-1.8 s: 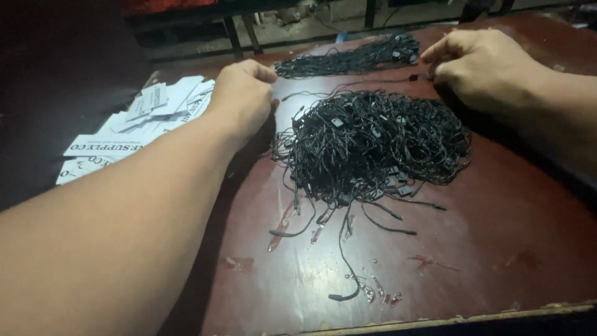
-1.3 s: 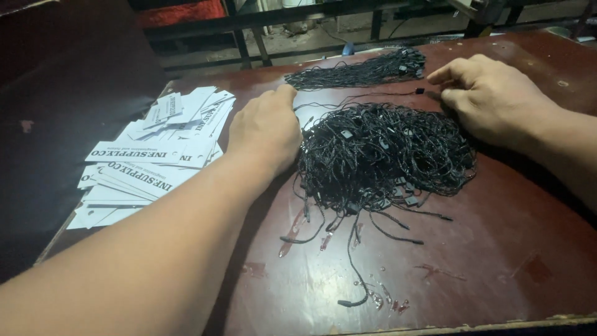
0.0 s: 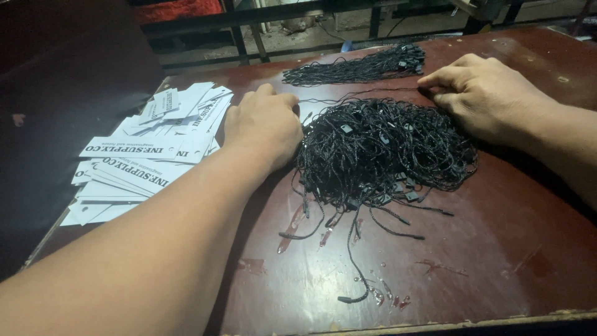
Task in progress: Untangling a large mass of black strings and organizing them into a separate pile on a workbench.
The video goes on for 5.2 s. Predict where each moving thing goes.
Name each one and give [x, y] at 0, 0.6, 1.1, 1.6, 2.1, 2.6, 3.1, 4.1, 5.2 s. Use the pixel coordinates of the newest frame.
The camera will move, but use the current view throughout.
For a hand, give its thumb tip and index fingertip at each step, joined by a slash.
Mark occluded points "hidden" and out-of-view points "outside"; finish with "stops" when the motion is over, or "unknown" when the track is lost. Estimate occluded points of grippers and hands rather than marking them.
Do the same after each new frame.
tangled mass of black strings: [382, 151] [382, 151] [382, 151] [382, 151] [382, 151] [382, 151] [386, 151] [381, 152] [372, 160]
left hand: [285, 125]/[298, 112] [293, 96]/[300, 99] [319, 91]/[298, 89] [322, 93]/[298, 82] [321, 93]/[298, 84] [281, 57]/[288, 68] [348, 128]/[336, 137] [338, 98]/[335, 110] [353, 104]/[351, 123]
right hand: [434, 95]/[417, 85] [424, 73]/[434, 107] [410, 83]/[417, 72] [413, 85]/[425, 60] [407, 87]/[414, 71] [457, 53]/[454, 46] [419, 84]/[425, 90] [421, 84]/[425, 94] [364, 106]/[370, 114]

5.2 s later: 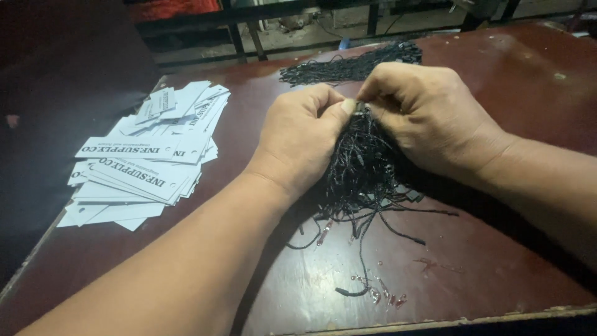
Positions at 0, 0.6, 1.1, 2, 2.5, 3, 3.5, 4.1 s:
tangled mass of black strings: [370, 159] [386, 153] [388, 155] [385, 153] [386, 155] [383, 153] [378, 156] [388, 154]
single black tag string: hidden hidden hidden [376, 80] hidden hidden hidden [392, 83]
left hand: [350, 103]/[349, 122] [367, 97]/[367, 112] [384, 97]/[392, 93] [370, 94]/[364, 106] [380, 95]/[382, 101] [361, 87]/[361, 98] [371, 87]/[369, 100] [383, 92]/[383, 98]
right hand: [362, 105]/[368, 113] [395, 89]/[393, 94] [393, 90]/[385, 97] [391, 83]/[390, 99] [387, 89]/[383, 103] [395, 100]/[386, 91] [377, 98]/[370, 91] [391, 84]/[401, 88]

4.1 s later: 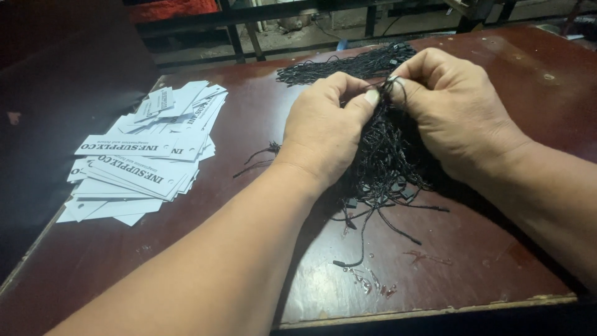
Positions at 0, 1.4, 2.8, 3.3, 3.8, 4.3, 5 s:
left hand: [375, 93]/[375, 99] [372, 100]/[367, 110] [364, 70]/[361, 65] [362, 94]/[358, 113] [360, 86]/[360, 109] [365, 92]/[366, 109] [356, 101]/[366, 104]
right hand: [383, 85]/[393, 89] [382, 86]/[367, 70] [392, 77]/[396, 89] [405, 71]/[408, 82] [409, 70]/[407, 81] [409, 73]/[408, 84] [414, 71]/[410, 78]

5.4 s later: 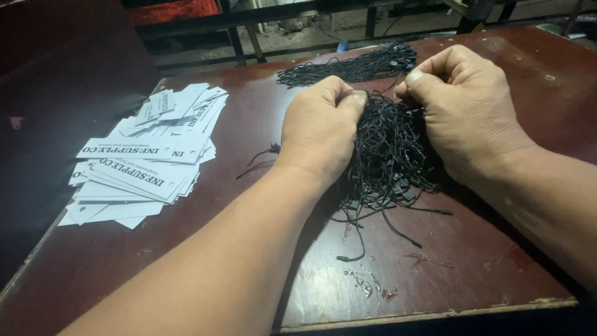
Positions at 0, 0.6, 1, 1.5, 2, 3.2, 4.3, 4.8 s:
left hand: [360, 94]/[359, 114] [362, 113]/[369, 112] [361, 91]/[351, 117] [366, 105]/[365, 111] [365, 94]/[356, 103] [353, 91]/[351, 108] [353, 91]/[349, 108] [352, 93]/[346, 109]
right hand: [407, 80]/[406, 83] [405, 84]/[403, 67] [406, 81]/[400, 75] [410, 81]/[402, 76] [412, 74]/[408, 78] [413, 67]/[411, 78] [438, 61]/[439, 64] [429, 64]/[428, 70]

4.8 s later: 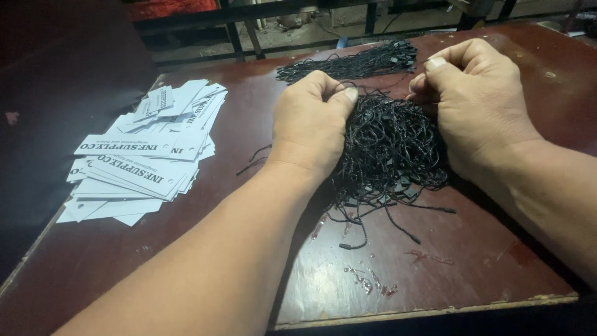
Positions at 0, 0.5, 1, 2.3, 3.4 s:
left hand: [352, 90]/[346, 106] [347, 97]/[346, 107] [349, 96]/[351, 112] [347, 99]/[355, 102] [350, 84]/[330, 112]
right hand: [430, 60]/[429, 67] [429, 62]/[428, 67] [419, 65]/[418, 72] [434, 62]/[434, 70] [427, 65]/[425, 76]

